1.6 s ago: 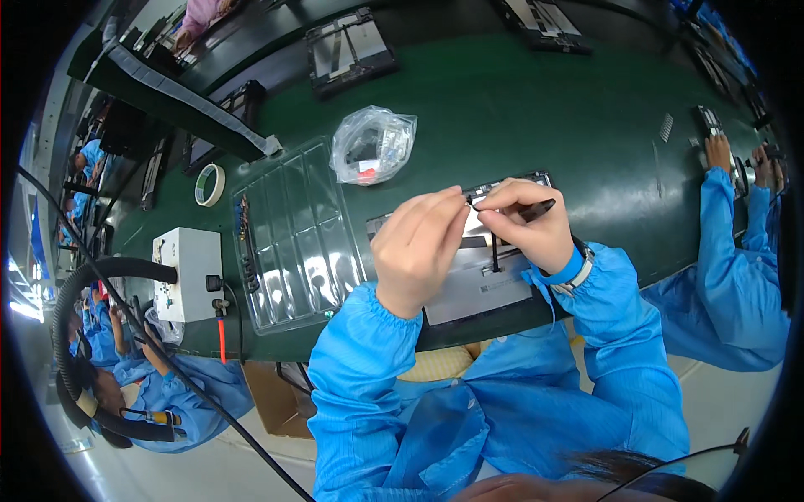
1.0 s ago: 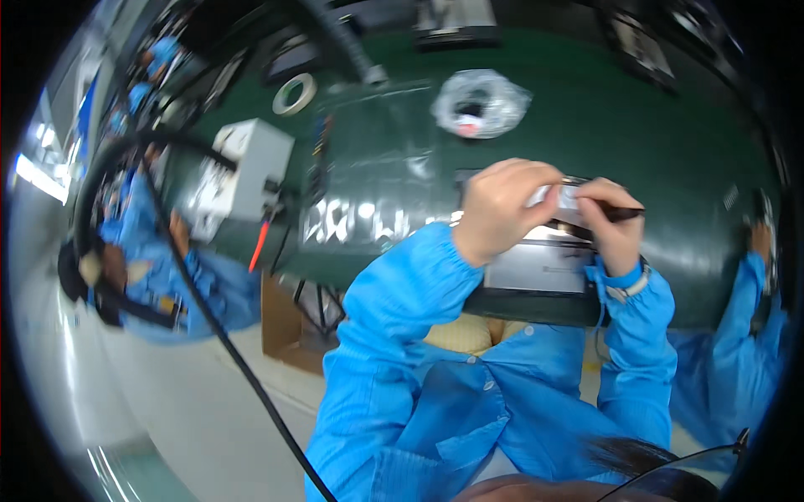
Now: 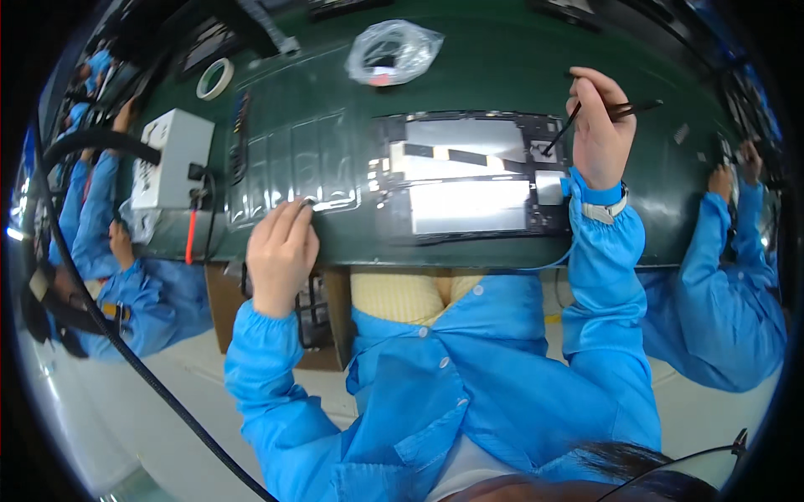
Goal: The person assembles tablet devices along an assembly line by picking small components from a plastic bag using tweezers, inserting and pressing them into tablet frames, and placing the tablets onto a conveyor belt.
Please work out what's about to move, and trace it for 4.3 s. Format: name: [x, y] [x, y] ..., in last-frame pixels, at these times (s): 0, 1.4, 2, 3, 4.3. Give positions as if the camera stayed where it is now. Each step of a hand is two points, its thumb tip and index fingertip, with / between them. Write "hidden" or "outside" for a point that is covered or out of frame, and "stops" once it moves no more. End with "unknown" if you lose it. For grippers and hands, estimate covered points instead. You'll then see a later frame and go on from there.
black tweezers: [632, 109] [488, 163] [530, 146] [574, 122] [593, 117]
thin black flex cable: [560, 132] hidden [495, 130] [509, 134] [511, 133]
left hand: [301, 224]/[306, 204] [443, 115]/[463, 81] [453, 128]/[484, 98] [440, 135]/[479, 118] [448, 138]/[478, 124]
right hand: [572, 86]/[566, 72] [500, 142]/[490, 122] [522, 128]/[517, 109] [557, 148]/[563, 133] [567, 138]/[570, 120]

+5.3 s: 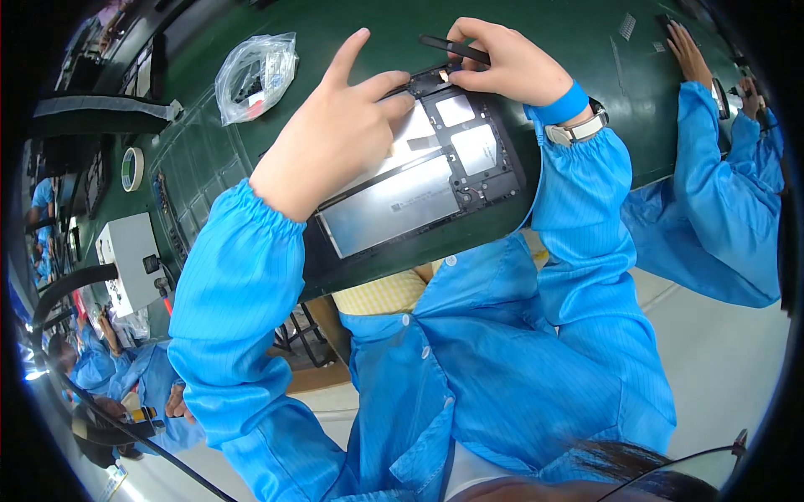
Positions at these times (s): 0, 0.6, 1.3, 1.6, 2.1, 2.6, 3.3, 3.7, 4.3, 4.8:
black tweezers: [455, 49] [386, 123] [372, 140] [376, 130] [385, 110] [397, 84] [408, 109] [429, 110] [526, 119] hidden
open-backed tablet with silver battery: [402, 176] [374, 178] [371, 187] [490, 81] [438, 185] [357, 135] [389, 174] [429, 59] outside outside
left hand: [373, 130]/[387, 128] [394, 308]/[407, 272] [404, 228]/[388, 205] [473, 241]/[433, 191] [453, 261]/[501, 236] [469, 197]/[477, 200] [343, 280]/[293, 253] [374, 144]/[345, 93] [372, 103]/[341, 56] [368, 104]/[347, 58]
right hand: [452, 77]/[451, 49] [399, 104]/[359, 99] [396, 139]/[364, 119] [407, 84]/[353, 30] [478, 110]/[428, 23] [413, 71]/[363, 36] [432, 96]/[383, 87] [513, 102]/[489, 69] outside [730, 316]/[683, 278]

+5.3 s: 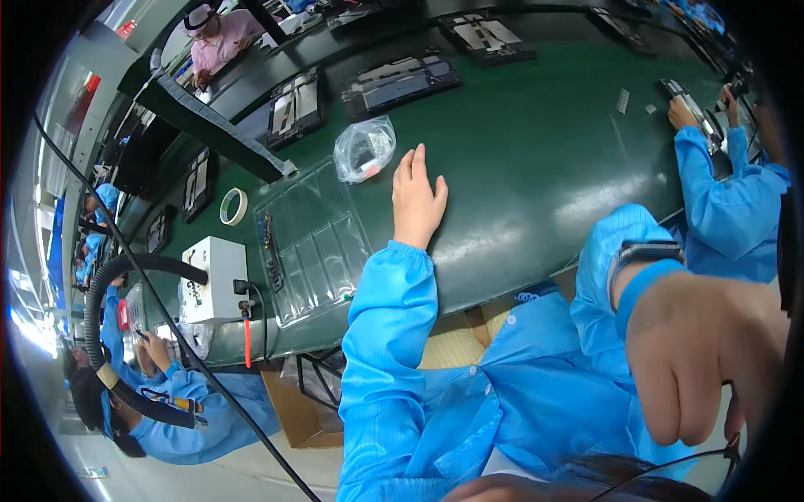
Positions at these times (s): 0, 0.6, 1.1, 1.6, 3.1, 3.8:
black tweezers: [718, 270] [732, 407] [469, 203] [426, 137] [474, 144] [471, 144]
left hand: [438, 179]/[418, 146] [436, 178]/[416, 146] [413, 183]/[389, 169] [444, 196]/[424, 184] [427, 164]/[425, 155] [429, 166]/[425, 152]
right hand: [732, 431]/[744, 412] [708, 462]/[693, 481] [471, 219]/[447, 263] [406, 153]/[399, 143] [454, 150]/[448, 143] [459, 154]/[448, 146]

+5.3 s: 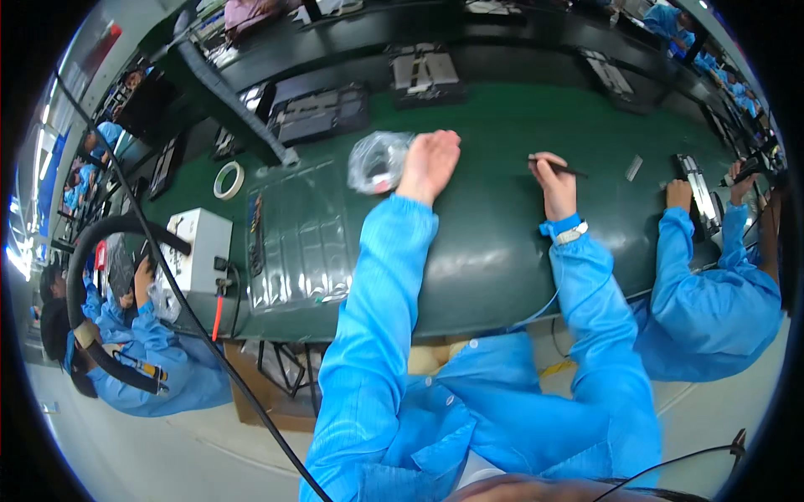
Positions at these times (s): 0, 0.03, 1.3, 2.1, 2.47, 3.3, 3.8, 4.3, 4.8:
black tweezers: [558, 167] [563, 167] [587, 161] [478, 207] [479, 211] [487, 195] [557, 229] [545, 167] [543, 181]
open-backed tablet with silver battery: [425, 73] [425, 73] [449, 266] [441, 266] stops
tiny black component: [530, 158] [535, 156] [545, 147] [440, 219] [445, 216] hidden hidden hidden hidden
left hand: [426, 134]/[439, 130] [427, 120]/[437, 119] [378, 268]/[389, 261] [430, 229]/[432, 215] [433, 234]/[439, 215] [430, 231]/[428, 199] [418, 328]/[424, 314] [255, 221]/[252, 214] [248, 224]/[241, 219]
right hand: [536, 161]/[532, 153] [543, 161]/[539, 153] [557, 157]/[551, 147] [458, 218]/[452, 210] [458, 221]/[452, 210] [465, 210]/[458, 202] [551, 225]/[535, 237] [531, 167]/[525, 167] [529, 179]/[525, 178]

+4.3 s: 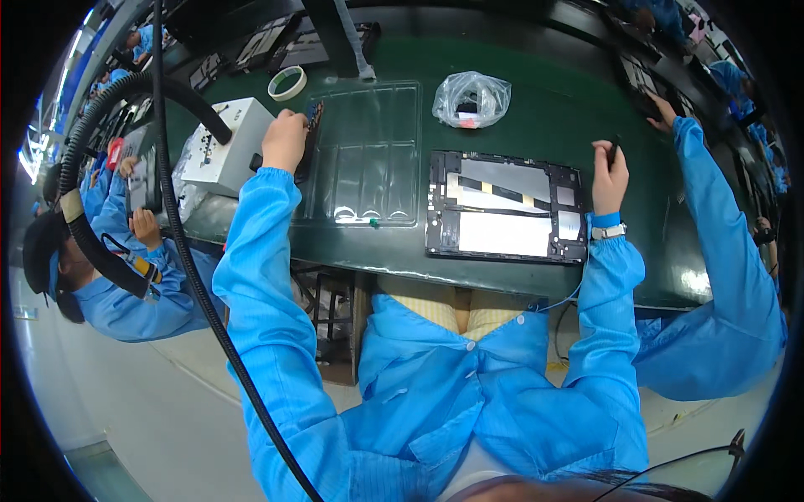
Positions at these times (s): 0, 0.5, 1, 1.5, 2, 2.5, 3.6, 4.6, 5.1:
black tweezers: [613, 153] [609, 165] [572, 140] [547, 171] [529, 178] [518, 177] [548, 177] [567, 249] [552, 258]
thin black flex cable: hidden hidden [454, 81] [518, 138] [519, 152] [510, 153] [495, 145] [527, 216] [512, 215]
left hand: [306, 129]/[304, 121] [298, 129]/[291, 123] [439, 93]/[450, 83] [518, 173]/[524, 156] [507, 168]/[512, 152] [501, 165]/[505, 154] [270, 289]/[266, 289] [491, 225]/[502, 205] [495, 223]/[491, 205]
right hand: [601, 149]/[595, 148] [597, 160]/[593, 158] [555, 141]/[535, 145] [521, 167]/[516, 165] [515, 179]/[512, 161] [515, 184]/[506, 163] [523, 181]/[512, 162] [524, 254]/[516, 229] [502, 236]/[504, 220]

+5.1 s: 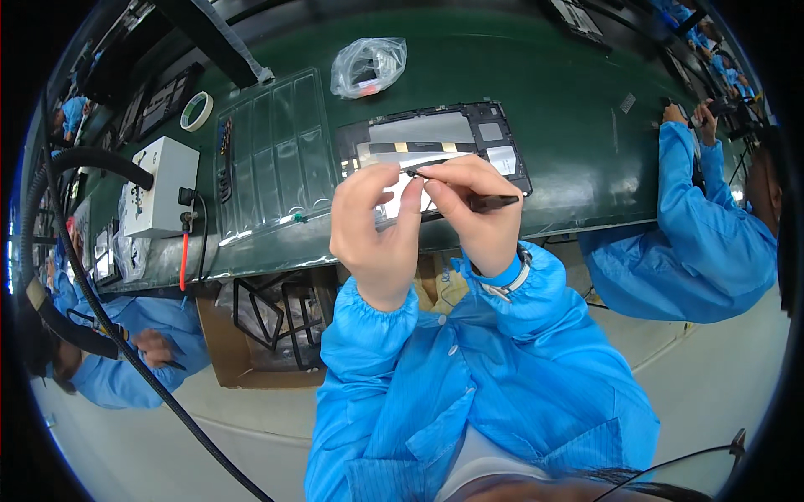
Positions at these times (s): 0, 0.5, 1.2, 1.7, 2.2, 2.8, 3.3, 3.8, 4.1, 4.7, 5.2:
black tweezers: [490, 202] [464, 239] [499, 96] [427, 147] [477, 115] [541, 99] [509, 124] [497, 126] [501, 125] [475, 140] [428, 144]
open-backed tablet with silver battery: [433, 157] [433, 157] [433, 157] [433, 157] [433, 157] [433, 157] [433, 157] [433, 157] [433, 157] [424, 163] [423, 170]
thin black flex cable: [427, 167] [411, 211] hidden hidden [440, 114] [449, 111] [450, 124] [451, 124] [446, 124] [436, 124] hidden
left hand: [412, 182]/[398, 163] [366, 209]/[368, 195] [332, 183]/[338, 155] [390, 113]/[406, 85] [404, 125]/[425, 96] [396, 138]/[425, 116] [405, 134]/[422, 120] [408, 141]/[427, 132] [426, 139]/[443, 134] [437, 244]/[448, 228] [424, 225]/[443, 227]
right hand: [424, 193]/[421, 175] [418, 216]/[411, 200] [490, 99]/[480, 84] [444, 130]/[433, 117] [476, 116]/[464, 99] [508, 105]/[506, 93] [512, 126]/[497, 105] [505, 125]/[491, 106] [502, 129]/[490, 108] [482, 131]/[454, 112] [441, 134]/[423, 122]

